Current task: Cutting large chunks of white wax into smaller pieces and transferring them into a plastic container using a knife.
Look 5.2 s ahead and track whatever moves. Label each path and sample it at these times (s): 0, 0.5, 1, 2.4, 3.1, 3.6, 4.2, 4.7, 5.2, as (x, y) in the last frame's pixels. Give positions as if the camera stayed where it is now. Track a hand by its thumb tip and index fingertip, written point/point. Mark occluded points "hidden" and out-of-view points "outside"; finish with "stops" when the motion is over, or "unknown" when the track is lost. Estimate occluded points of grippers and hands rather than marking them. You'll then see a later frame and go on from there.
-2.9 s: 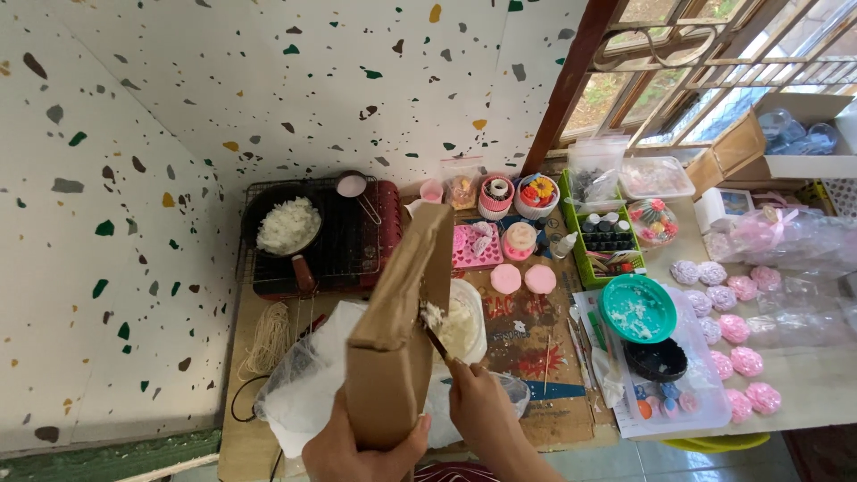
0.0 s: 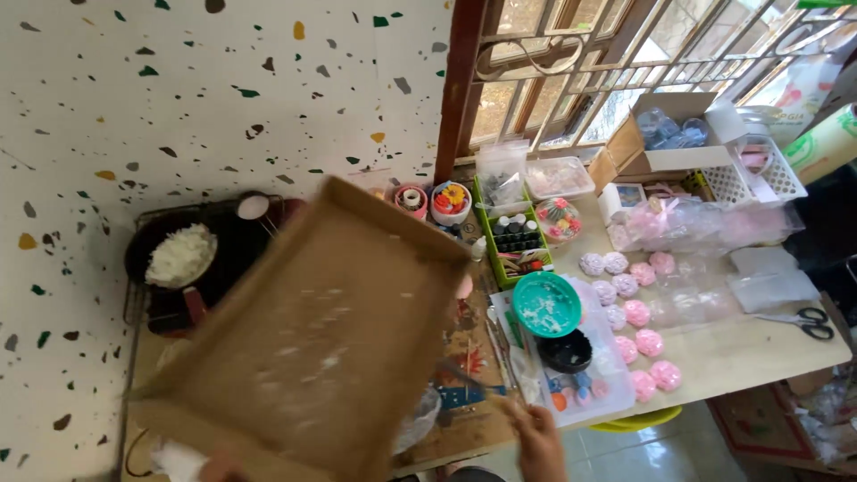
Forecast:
knife with wooden handle: (490, 394) (606, 383) (486, 396) (466, 394) stops
small plastic bag with wax block: (415, 418) (415, 418) (415, 418) hidden (355, 433) (348, 434) (357, 441) (350, 446) (358, 440)
right hand: (521, 424)/(510, 400) (612, 414)/(619, 410) (503, 430)/(510, 418) (395, 402)/(401, 388) (378, 436)/(401, 398) (396, 452)/(393, 439) (409, 434)/(418, 417) (392, 462)/(385, 441) (391, 451)/(373, 427)

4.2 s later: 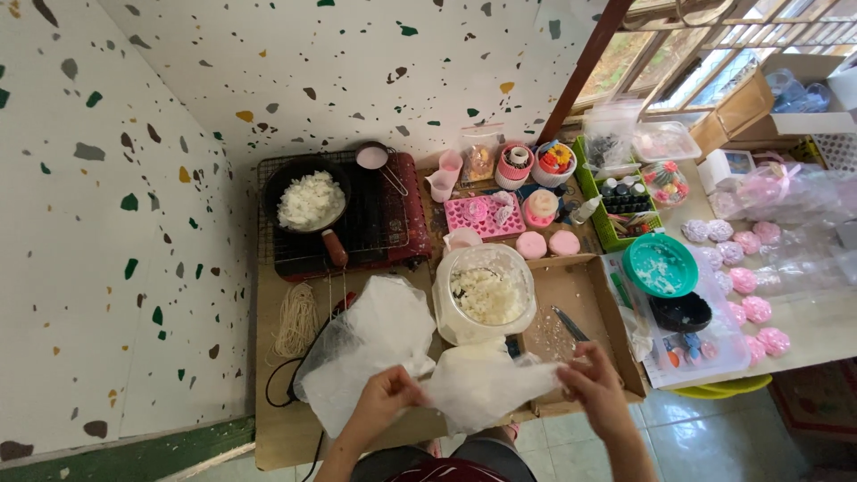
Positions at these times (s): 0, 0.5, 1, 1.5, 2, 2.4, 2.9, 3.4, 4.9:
left hand: (419, 390)/(418, 389) (415, 399)/(422, 379) (416, 378)/(414, 386) (417, 370)/(426, 357) (450, 386)/(464, 363) (463, 368)/(463, 357) (476, 378)/(471, 372) (477, 372)/(469, 371) (467, 370)/(469, 372)
right hand: (559, 373)/(565, 359) (548, 397)/(539, 378) (543, 387)/(520, 367) (536, 406)/(533, 399) (471, 384)/(469, 366) (471, 373)/(472, 368) (486, 368)/(488, 361) (485, 391)/(482, 365) (477, 386)/(483, 382)

